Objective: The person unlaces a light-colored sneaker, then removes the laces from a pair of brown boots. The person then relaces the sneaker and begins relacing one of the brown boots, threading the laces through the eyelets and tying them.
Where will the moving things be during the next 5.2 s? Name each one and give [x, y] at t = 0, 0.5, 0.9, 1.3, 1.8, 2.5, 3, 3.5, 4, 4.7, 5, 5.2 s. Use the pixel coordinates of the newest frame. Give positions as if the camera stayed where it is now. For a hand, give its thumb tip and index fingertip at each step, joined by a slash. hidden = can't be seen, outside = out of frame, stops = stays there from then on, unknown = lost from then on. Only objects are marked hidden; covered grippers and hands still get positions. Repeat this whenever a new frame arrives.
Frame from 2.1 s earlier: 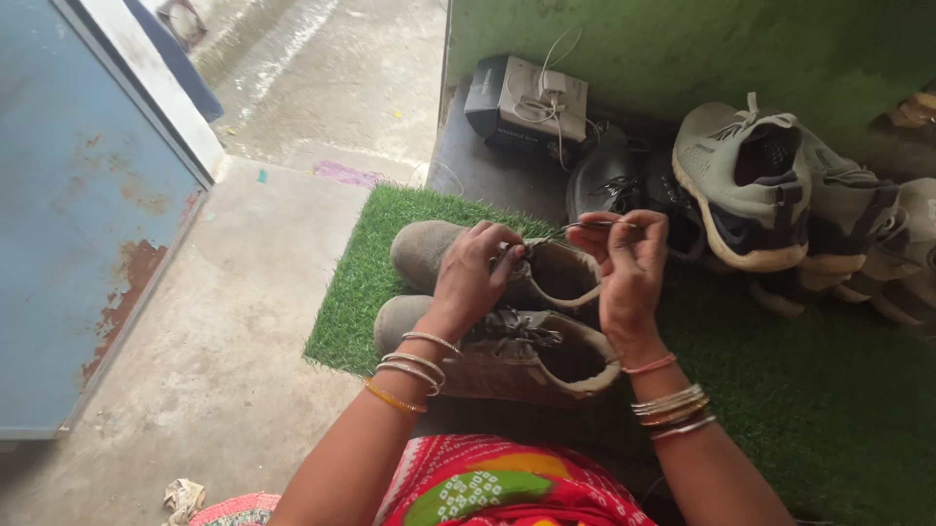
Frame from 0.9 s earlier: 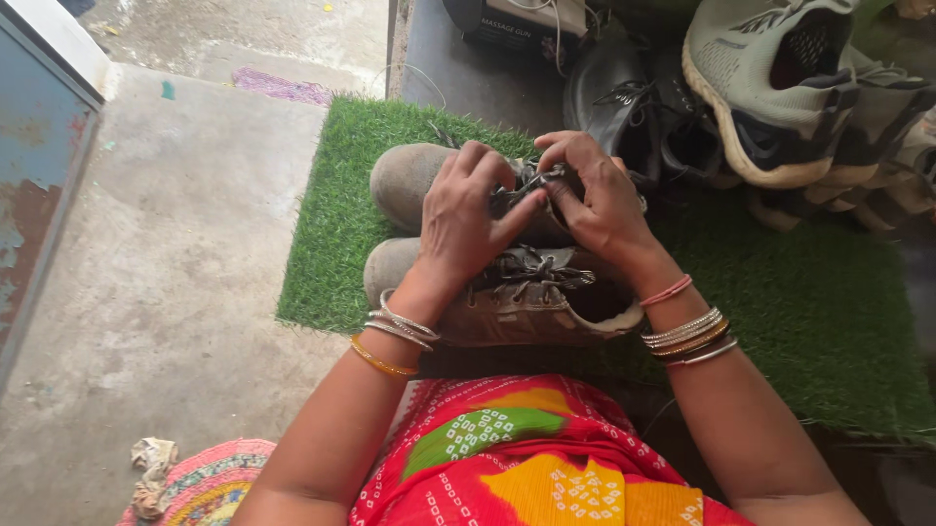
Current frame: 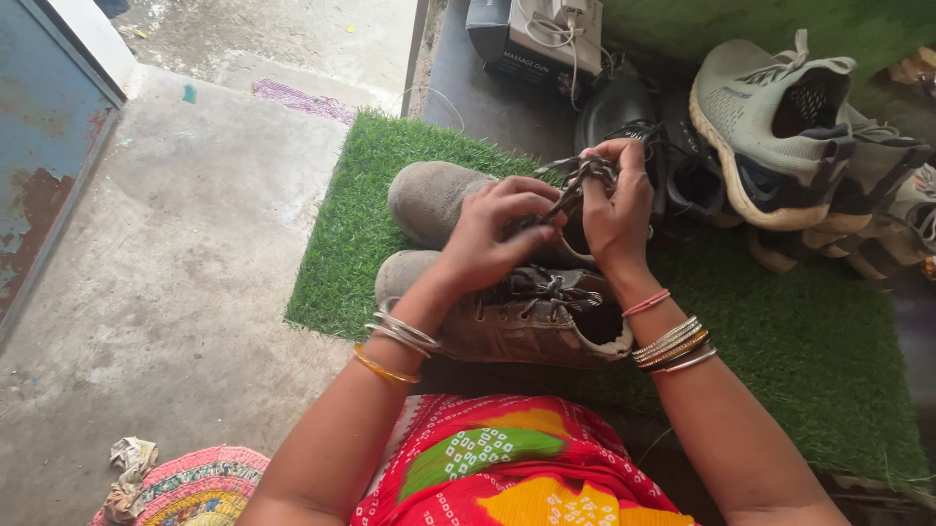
brown suede boot: [490, 213] [503, 225] [506, 218] [505, 220] [517, 226] [520, 222] [521, 222] [521, 223] [513, 218] [520, 223] stops
dark speckled shoelace: [573, 184] [515, 214] [555, 196] [554, 200] [543, 211] [526, 217] [529, 201] [527, 203] [508, 223] [520, 229] [556, 217] [576, 207]
left hand: [549, 237]/[553, 222] [386, 162]/[366, 148] [549, 202]/[528, 201] [537, 200]/[531, 199] [534, 207]/[528, 206] [505, 191]/[503, 209] [523, 200]/[520, 209] [521, 184]/[500, 165] [397, 146]/[412, 161] [539, 253]/[531, 206] [543, 263]/[533, 220] [540, 263]/[532, 220]
right hand: [587, 159]/[596, 156] [635, 164]/[692, 135] [659, 149]/[659, 150] [569, 177]/[584, 197] [570, 200]/[586, 167] [577, 205]/[574, 182] [570, 199]/[571, 184] [570, 191]/[572, 181] [573, 190]/[573, 180] [562, 237]/[537, 215] [579, 199]/[569, 197] [611, 170]/[592, 174]

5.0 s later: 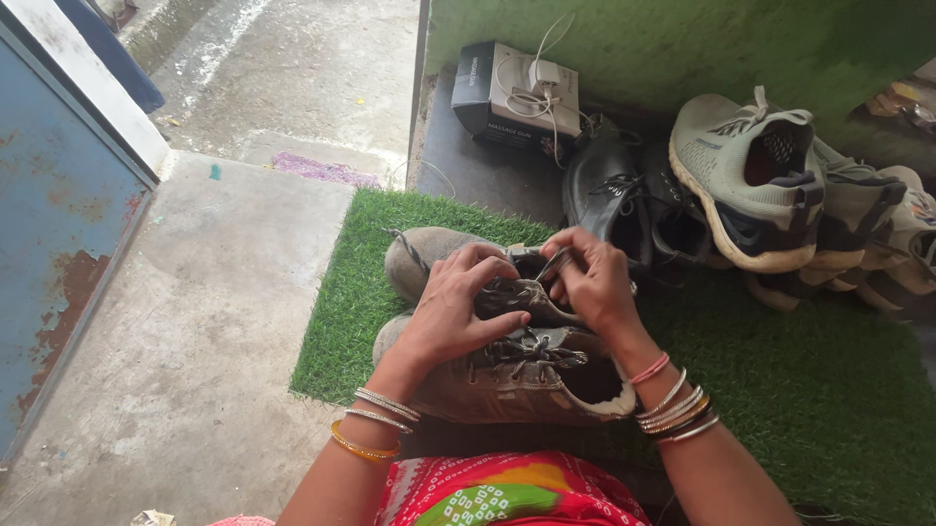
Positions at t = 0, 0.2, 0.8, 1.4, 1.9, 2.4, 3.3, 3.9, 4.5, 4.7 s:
dark speckled shoelace: [538, 273] [557, 262] [563, 244] [557, 235] [487, 237] [478, 210] [532, 246] [508, 256] [487, 248] [499, 213]
left hand: [524, 323]/[512, 280] [521, 322]/[511, 280] [516, 315]/[507, 277] [520, 310]/[508, 277] [509, 262]/[498, 255] [526, 261]/[503, 250] [543, 250]/[516, 235] [500, 239]/[495, 241] [442, 233]/[456, 199] [532, 238]/[523, 237]
right hand: [559, 254]/[549, 253] [587, 226]/[570, 230] [608, 234]/[594, 197] [683, 127]/[677, 96] [539, 258]/[525, 244] [545, 235]/[536, 229] stops

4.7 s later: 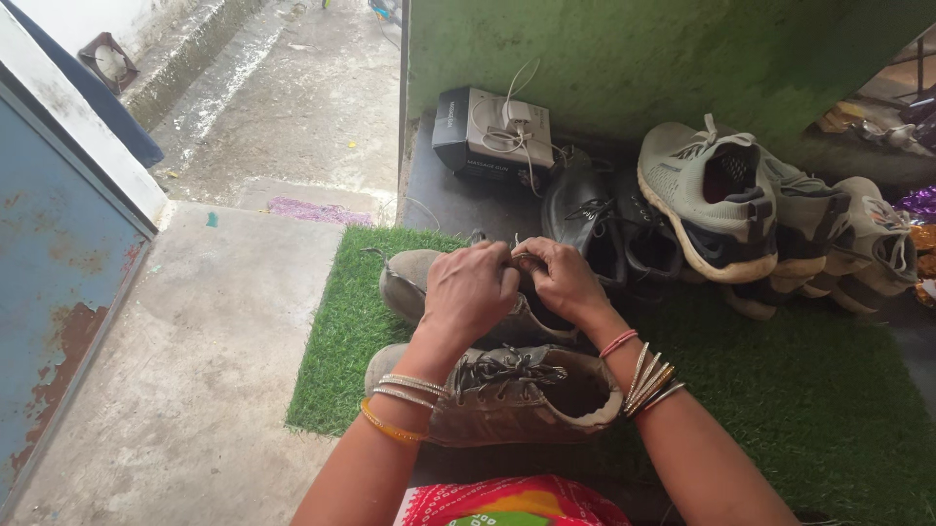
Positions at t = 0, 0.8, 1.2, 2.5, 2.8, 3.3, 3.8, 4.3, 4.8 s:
dark speckled shoelace: [480, 243] [483, 277] [444, 254] [524, 252] [529, 245] [492, 268] [420, 271] [447, 290] [397, 315]
left hand: [511, 265]/[504, 264] [487, 270]/[488, 288] [437, 183]/[446, 201] [454, 286]/[457, 283] [462, 284]/[458, 282] [487, 272]/[483, 268] [296, 253]/[313, 263] [403, 258]/[413, 249] [501, 286]/[483, 284]
right hand: [524, 260]/[516, 254] [532, 262]/[517, 246] [527, 261]/[521, 244] [551, 179]/[574, 170] [559, 185]/[578, 181] [578, 207]/[565, 146] [489, 281]/[473, 254] [491, 237]/[494, 240] [511, 262]/[503, 253]

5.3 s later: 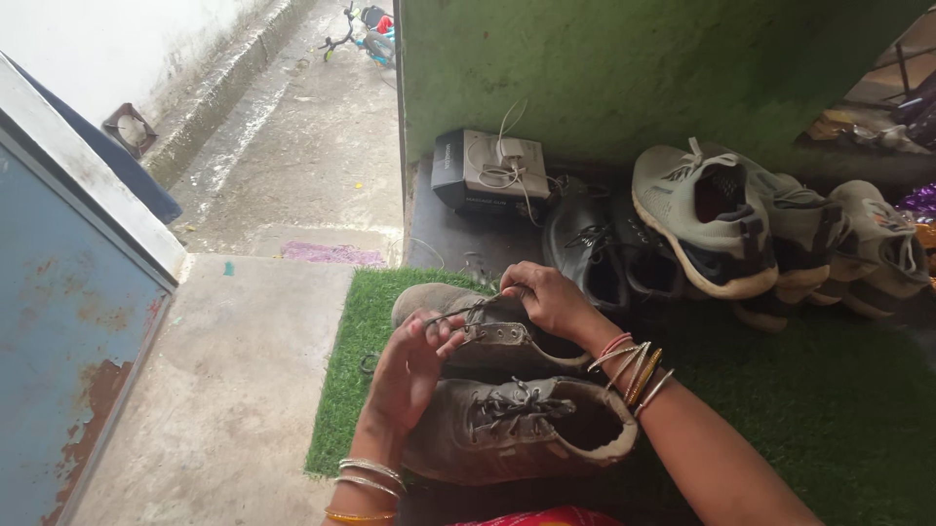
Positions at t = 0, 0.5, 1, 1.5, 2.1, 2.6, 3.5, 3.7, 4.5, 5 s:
dark speckled shoelace: [456, 314] [440, 325] [474, 317] [481, 307] [436, 276] [456, 292] [470, 300] stops
left hand: [415, 323]/[430, 327] [357, 327]/[375, 325] [450, 291]/[451, 289] [480, 308]/[468, 317] [425, 236]/[392, 204] [466, 331]/[462, 333] [459, 318]/[472, 312] [460, 320]/[472, 311] [454, 323]/[468, 313] [471, 346]/[461, 314]
right hand: [508, 292]/[504, 289] [506, 294]/[503, 293] [512, 296]/[494, 284] [515, 294]/[500, 272] [510, 289]/[508, 273] [506, 320]/[484, 304] [502, 302]/[495, 297] [502, 313]/[490, 313] [511, 330]/[486, 318] [492, 326]/[476, 309]

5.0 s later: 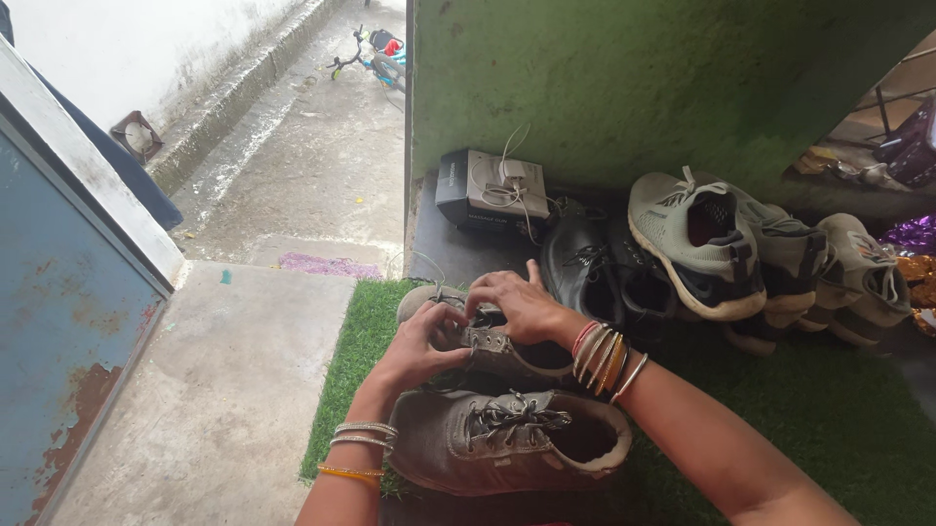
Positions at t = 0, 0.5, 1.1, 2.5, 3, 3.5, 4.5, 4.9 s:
dark speckled shoelace: [465, 316] [467, 317] [476, 310] [484, 306] [507, 304] [481, 309] [488, 299] [456, 314]
left hand: [468, 357]/[460, 326] [470, 363]/[456, 318] [450, 328]/[468, 327] [448, 329]/[467, 328] [451, 336]/[468, 327] [450, 339]/[466, 326] [499, 303]/[489, 303] [413, 277]/[419, 289]
right hand: [489, 339]/[474, 321] [483, 340]/[481, 325] [498, 305]/[479, 306] [511, 280]/[512, 280] [568, 262]/[568, 241] [505, 313]/[504, 320] [511, 326]/[512, 310] [496, 328]/[495, 301]

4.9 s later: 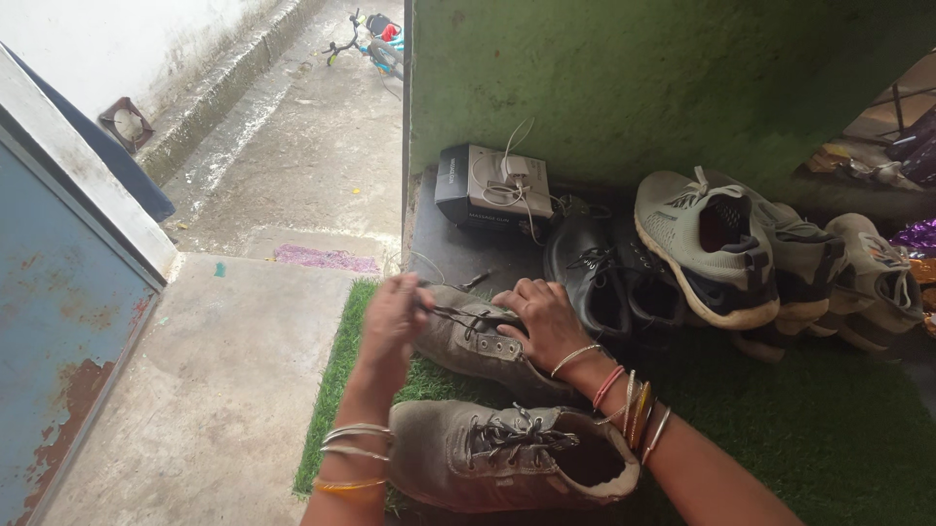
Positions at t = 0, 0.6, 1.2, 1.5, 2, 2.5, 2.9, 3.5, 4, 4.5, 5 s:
dark speckled shoelace: [456, 316] [332, 324] [437, 332] [451, 328] [422, 379] [504, 340] [491, 320] [261, 276] [375, 273] [397, 307] [437, 275]
left hand: [412, 278]/[418, 290] [209, 285]/[179, 290] [424, 312]/[421, 297] [456, 335]/[440, 334] [377, 333]/[390, 341] [477, 311]/[463, 310] [470, 305]/[469, 300] [13, 242]/outside [297, 188]/[304, 185] [458, 334]/[452, 322] [396, 282]/[407, 289]
right hand: [498, 329]/[497, 301] [481, 326]/[475, 321] [488, 303]/[483, 308] [490, 321]/[478, 316] [472, 374]/[464, 341] [616, 384]/[596, 390] [511, 325]/[499, 306] [519, 318]/[501, 310] [458, 296]/[450, 271] [479, 308]/[486, 296] [478, 249]/[485, 254]

